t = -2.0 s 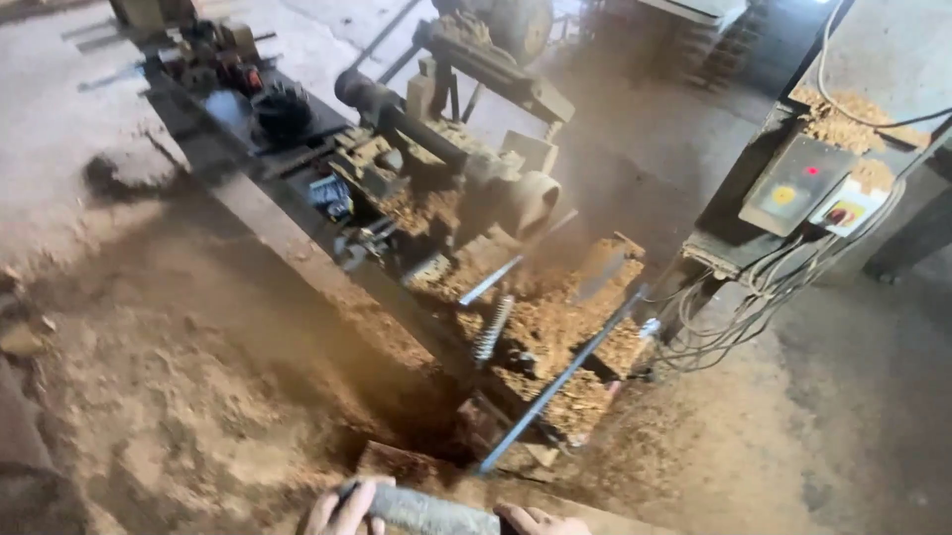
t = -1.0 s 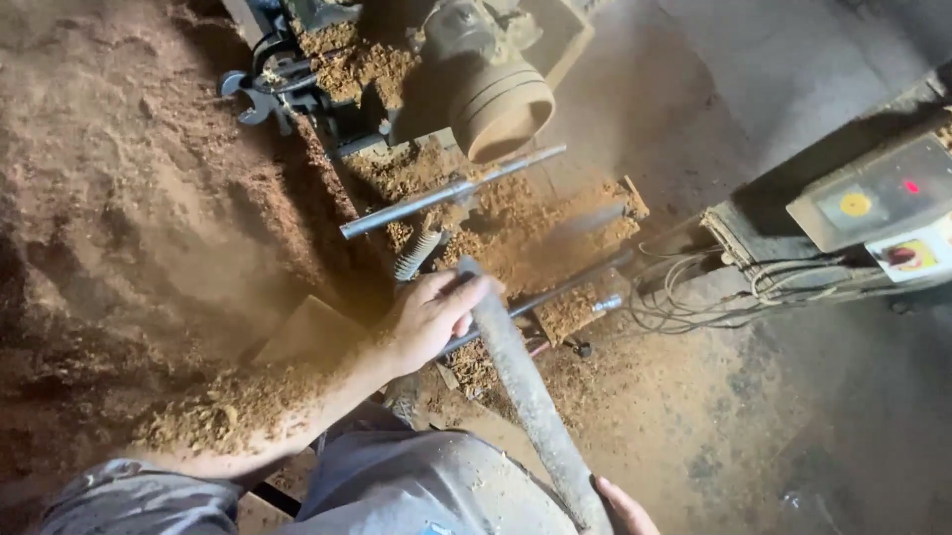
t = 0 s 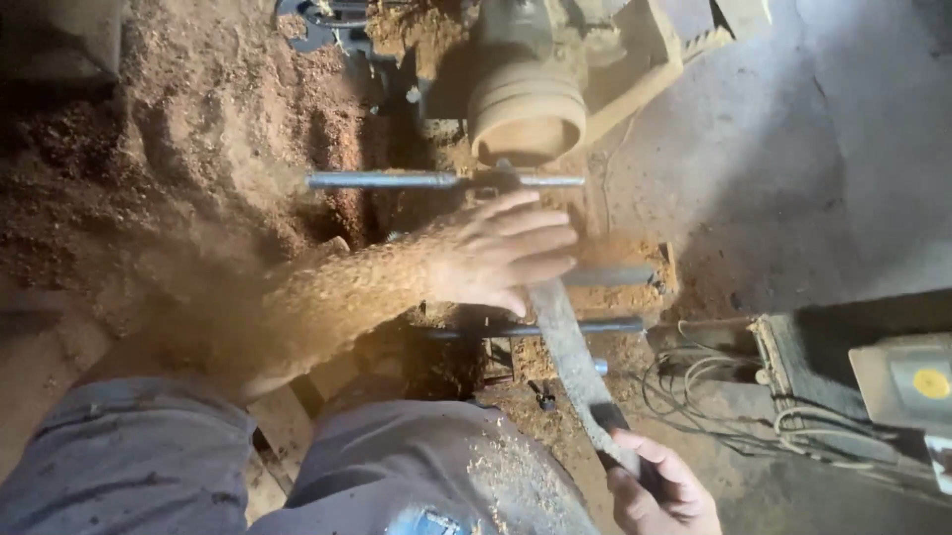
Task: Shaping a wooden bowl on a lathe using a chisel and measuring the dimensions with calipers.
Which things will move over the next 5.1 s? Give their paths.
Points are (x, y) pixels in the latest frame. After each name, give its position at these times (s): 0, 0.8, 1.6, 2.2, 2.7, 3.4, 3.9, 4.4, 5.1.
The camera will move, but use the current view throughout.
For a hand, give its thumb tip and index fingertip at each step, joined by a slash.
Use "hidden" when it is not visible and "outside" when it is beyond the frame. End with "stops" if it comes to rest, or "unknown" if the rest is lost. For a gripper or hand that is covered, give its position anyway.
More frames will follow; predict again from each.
long flat steel chisel: (565, 339) (585, 289) (588, 289) (584, 290) (578, 291) (584, 291) (584, 292) (580, 291) (576, 295)
left hand: (527, 311)/(576, 251) (553, 191)/(560, 190) (559, 197)/(572, 164) (556, 198)/(561, 187) (550, 205)/(547, 197) (559, 203)/(577, 160) (558, 206)/(576, 165) (558, 199)/(573, 153) (557, 192)/(574, 159)
right hand: (615, 474)/(612, 438) (653, 410)/(659, 360) (643, 409)/(644, 358) (638, 416)/(639, 359) (629, 418)/(632, 365) (637, 424)/(642, 375) (636, 420)/(639, 377) (627, 423)/(628, 381) (615, 420)/(613, 386)

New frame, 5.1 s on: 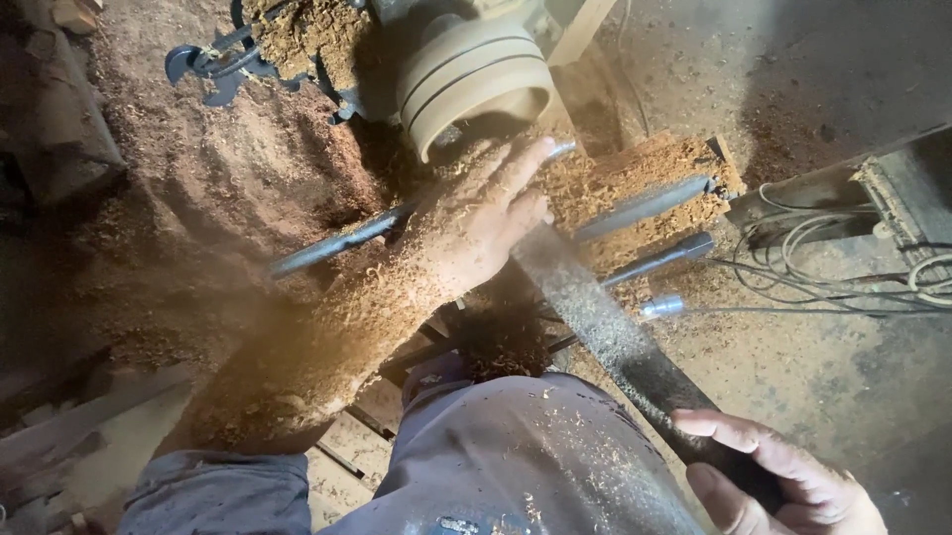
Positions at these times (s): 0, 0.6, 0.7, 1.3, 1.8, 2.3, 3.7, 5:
left hand: (540, 199)/(549, 143) (542, 195)/(549, 136) (542, 194)/(547, 141) (541, 196)/(540, 156) (538, 197)/(527, 204) (552, 195)/(537, 190) (546, 205)/(534, 202) (549, 200)/(546, 138)
right hand: (696, 473)/(682, 428) (697, 466)/(689, 420) (700, 463)/(692, 421) (723, 451)/(707, 408) (725, 444)/(711, 402) (727, 443)/(707, 402) (725, 449)/(704, 404) (720, 454)/(702, 406)

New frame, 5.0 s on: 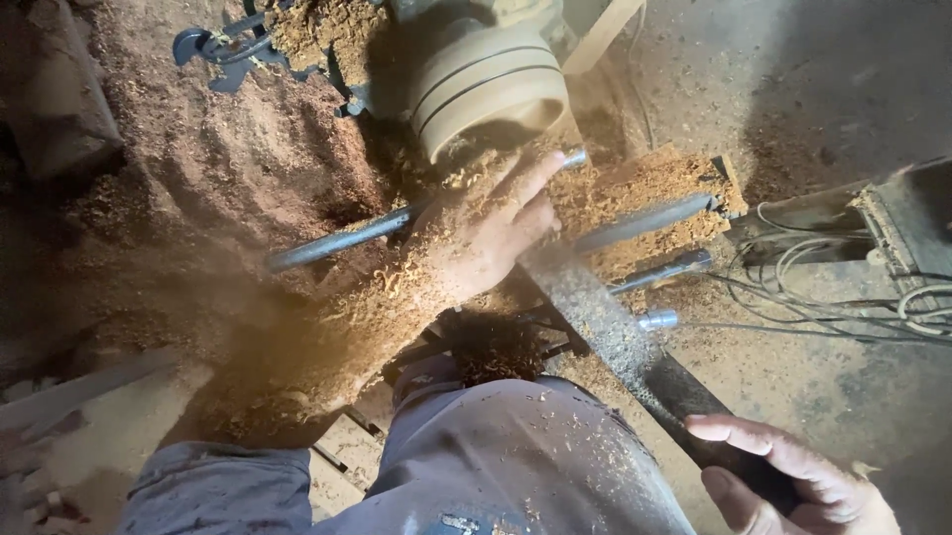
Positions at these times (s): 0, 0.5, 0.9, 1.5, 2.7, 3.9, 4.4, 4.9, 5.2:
left hand: (558, 212)/(558, 149) (556, 199)/(565, 147) (557, 208)/(567, 152) (563, 202)/(562, 173) (544, 193)/(547, 192) (553, 220)/(560, 176) (543, 202)/(490, 204) (507, 239)/(481, 203) (539, 208)/(507, 182)
right hand: (713, 477)/(697, 428) (692, 482)/(684, 437) (690, 478)/(683, 439) (713, 471)/(700, 420) (714, 454)/(697, 424) (711, 462)/(696, 429) (723, 460)/(704, 422) (717, 454)/(700, 423) (713, 457)/(697, 422)

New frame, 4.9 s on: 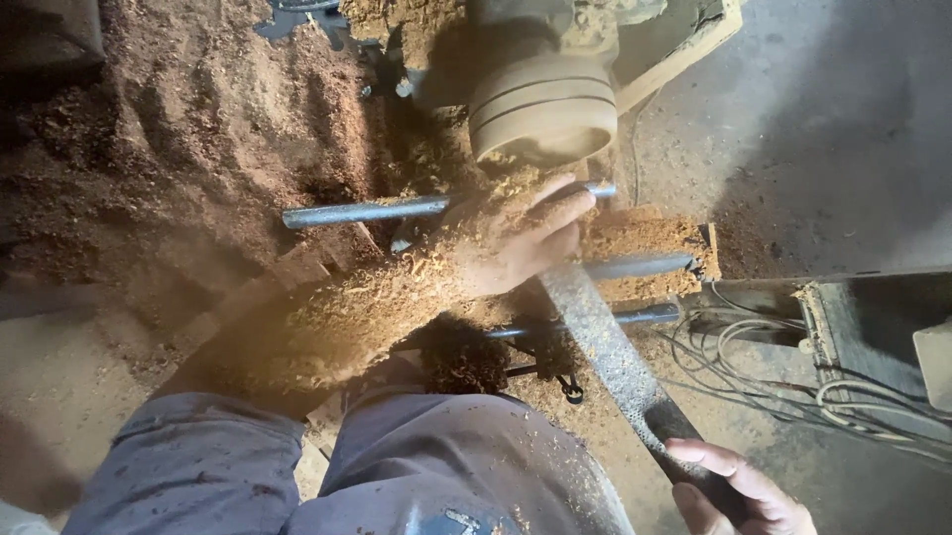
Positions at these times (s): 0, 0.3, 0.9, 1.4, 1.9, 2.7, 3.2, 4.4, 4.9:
long flat steel chisel: (604, 345) (602, 343) (594, 342) (591, 345) (592, 351) (606, 346) (599, 344) (598, 346) (575, 352)
left hand: (516, 251)/(506, 210) (556, 228)/(533, 197) (567, 216)/(568, 187) (567, 214)/(595, 174) (570, 238)/(589, 198) (535, 239)/(577, 233) (463, 267)/(529, 243) (552, 228)/(567, 242) (542, 235)/(597, 236)
right hand: (683, 485)/(674, 453) (679, 487)/(671, 453) (663, 485)/(660, 452) (652, 489)/(649, 456) (647, 499)/(651, 461) (676, 493)/(673, 455) (672, 495)/(667, 457) (653, 498)/(654, 453) (598, 532)/(595, 477)

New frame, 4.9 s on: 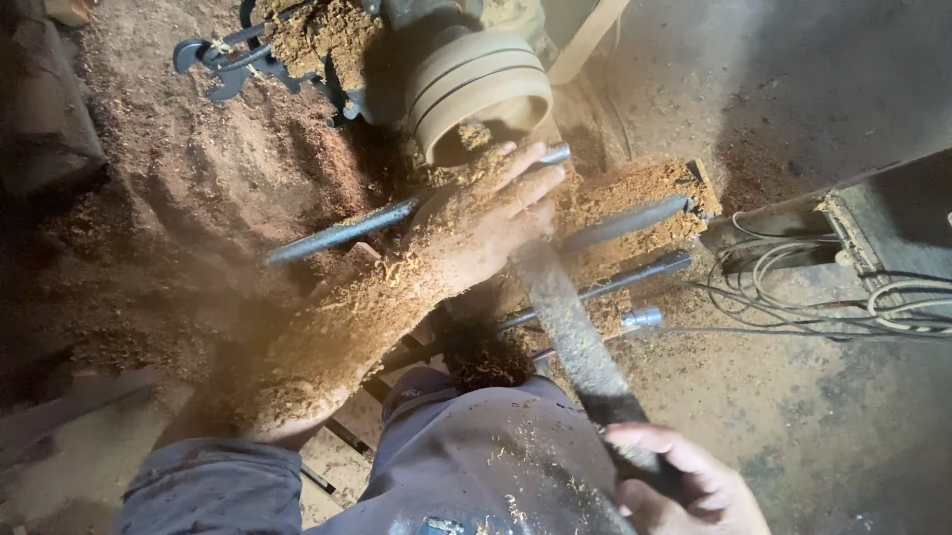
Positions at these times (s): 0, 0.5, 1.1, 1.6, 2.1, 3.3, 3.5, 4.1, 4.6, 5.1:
long flat steel chisel: (565, 321) (545, 336) (543, 337) (552, 336) (553, 332) (569, 325) (570, 322) (574, 317) (578, 316) (589, 316)
left hand: (508, 216)/(558, 203) (485, 230)/(550, 213) (488, 229)/(528, 217) (539, 226)/(542, 207) (537, 237)/(518, 236) (525, 202)/(517, 212) (516, 202)/(519, 210) (528, 210)/(530, 195) (518, 200)/(524, 206) (517, 205)/(537, 200)
right hand: (628, 491)/(614, 439) (577, 510)/(571, 465) (585, 503)/(576, 477) (601, 494)/(598, 485) (605, 488)/(603, 484) (635, 477)/(632, 474) (641, 475)/(636, 471) (660, 468)/(650, 460) (672, 463)/(663, 458) (693, 460)/(686, 455)

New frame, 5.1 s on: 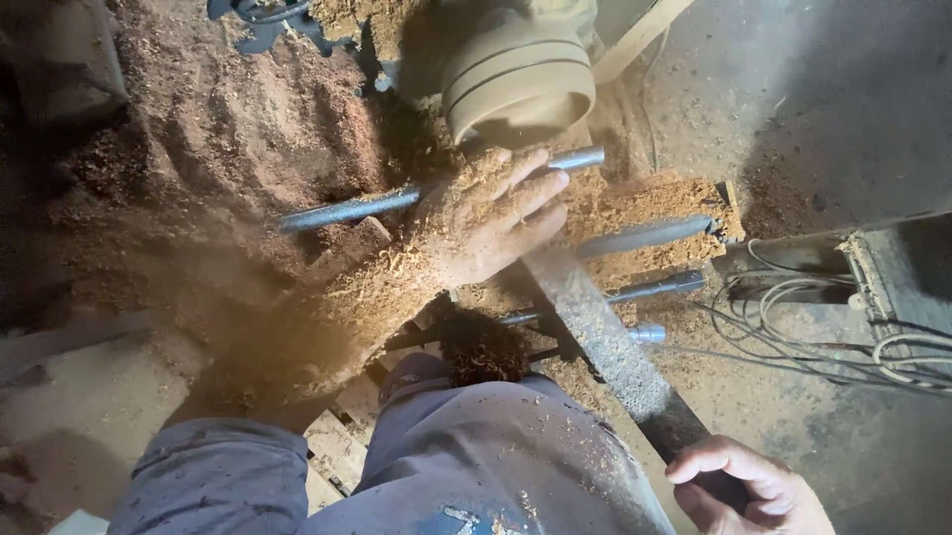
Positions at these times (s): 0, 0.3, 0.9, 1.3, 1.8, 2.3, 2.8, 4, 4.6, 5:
long flat steel chisel: (599, 330) (601, 330) (597, 320) (590, 319) (584, 320) (578, 324) (587, 326) (581, 323) (573, 330) (570, 344)
left hand: (542, 205)/(566, 204) (550, 216)/(567, 202) (539, 198)/(553, 197) (547, 201)/(547, 200) (562, 216)/(551, 199) (562, 222)/(547, 202) (564, 222)/(545, 201) (565, 224)/(553, 203) (562, 223)/(545, 207) (570, 236)/(550, 221)
right hand: (683, 489)/(677, 483) (684, 486)/(680, 483) (680, 483)/(672, 477) (666, 485)/(660, 479) (650, 487)/(649, 485) (634, 491)/(633, 487) (663, 499)/(660, 486) (642, 493)/(640, 493) (625, 498)/(621, 496) (606, 509)/(607, 508)

